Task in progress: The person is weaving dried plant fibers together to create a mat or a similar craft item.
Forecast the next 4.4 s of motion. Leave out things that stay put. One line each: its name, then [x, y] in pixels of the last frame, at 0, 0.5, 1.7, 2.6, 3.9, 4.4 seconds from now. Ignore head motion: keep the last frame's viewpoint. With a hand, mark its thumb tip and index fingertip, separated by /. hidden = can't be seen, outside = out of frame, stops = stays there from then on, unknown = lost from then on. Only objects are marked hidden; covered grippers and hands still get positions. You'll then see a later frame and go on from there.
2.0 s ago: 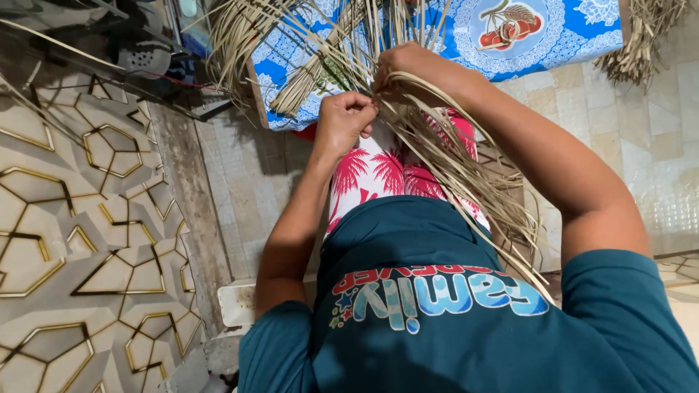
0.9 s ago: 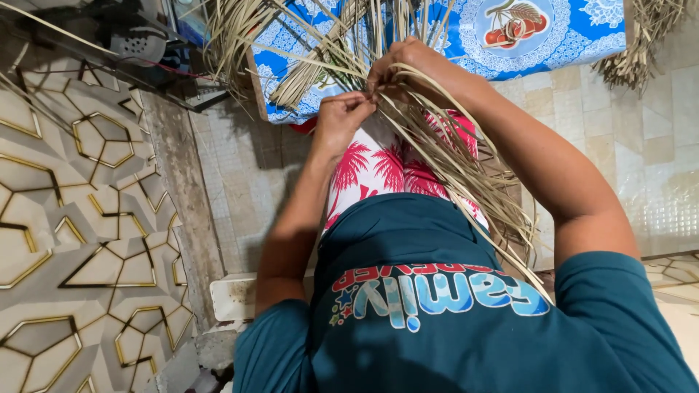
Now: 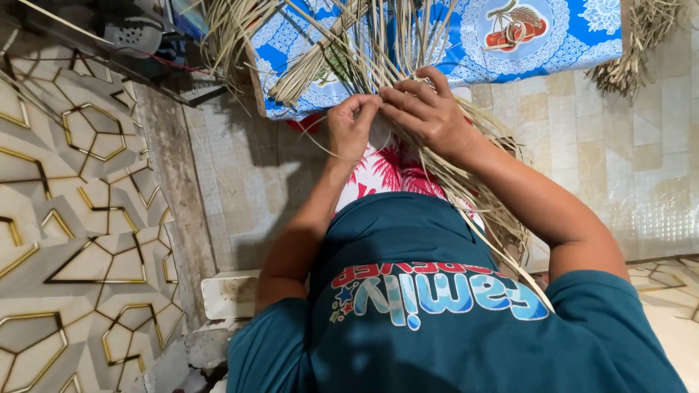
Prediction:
left hand: [377, 100]/[383, 102] [381, 111]/[383, 111] [384, 104]/[388, 106] [383, 108]/[385, 107] [388, 110]/[393, 111] [393, 108]/[394, 114]
right hand: [383, 111]/[379, 101] [375, 101]/[374, 91] [384, 117]/[393, 116] [375, 105]/[382, 103] [394, 117]/[394, 110] [388, 104]/[390, 97]

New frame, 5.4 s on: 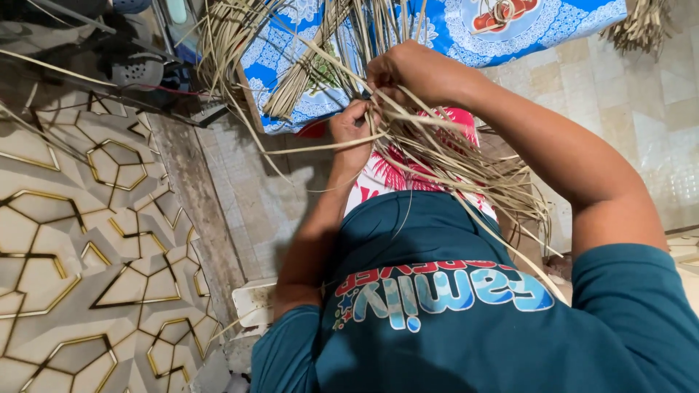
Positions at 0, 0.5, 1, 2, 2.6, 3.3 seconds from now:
right hand: [391, 86]/[378, 99] [393, 124]/[384, 112] [374, 119]/[370, 102] [387, 92]/[377, 99] [386, 121]/[386, 113] [367, 102]/[378, 99]

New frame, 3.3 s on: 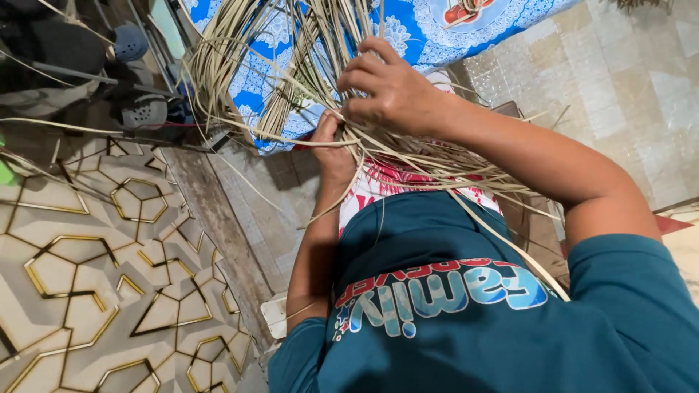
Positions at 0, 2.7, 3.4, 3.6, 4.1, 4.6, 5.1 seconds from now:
partly woven bunch of dried fibers: [369, 131] [387, 98] [370, 99] [371, 100] [376, 108] [365, 111] [366, 102]
left hand: [351, 121]/[355, 120] [356, 96]/[367, 89] [311, 65]/[317, 55] unknown
right hand: [340, 113]/[349, 109] [568, 213]/[523, 183] [384, 143]/[374, 107] [387, 142]/[372, 114] [377, 162]/[375, 117] [357, 171]/[349, 152] [321, 175]/[297, 166]

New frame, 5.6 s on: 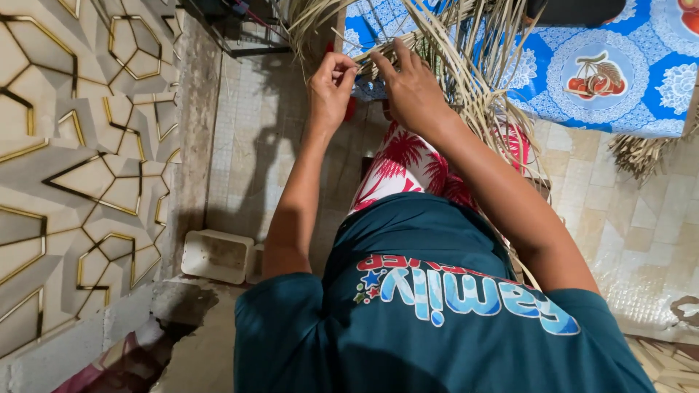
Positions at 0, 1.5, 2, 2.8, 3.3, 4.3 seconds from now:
left hand: [354, 69]/[354, 69] [367, 73]/[371, 69] [370, 73]/[373, 72] [366, 73]/[371, 76] [370, 71]/[374, 75] [375, 72]/[376, 66]
right hand: [414, 98]/[374, 51] [399, 100]/[392, 75] [401, 97]/[391, 76] [406, 100]/[392, 79] [400, 100]/[391, 78] [405, 91]/[392, 76]

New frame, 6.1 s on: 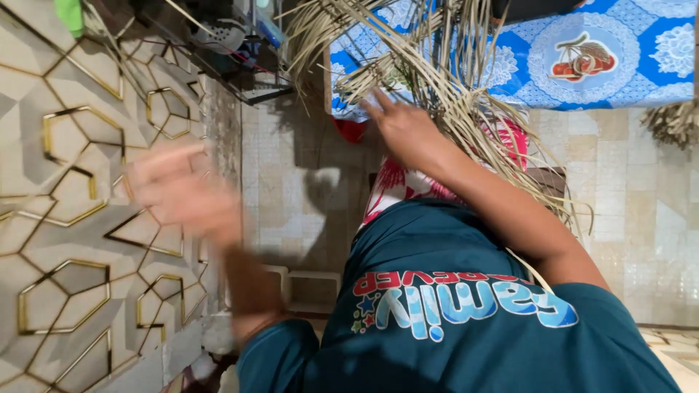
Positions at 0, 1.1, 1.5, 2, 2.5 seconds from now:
single dried fiber strip: hidden [488, 161] [485, 147] [458, 141] [448, 130]
left hand: [182, 186]/[192, 165] [481, 154]/[484, 154] [453, 111]/[464, 111] [369, 30]/[373, 32] outside
right hand: [397, 129]/[361, 96] [489, 165]/[489, 164] [498, 175]/[499, 176] [518, 207]/[516, 217] [531, 191]/[524, 192]

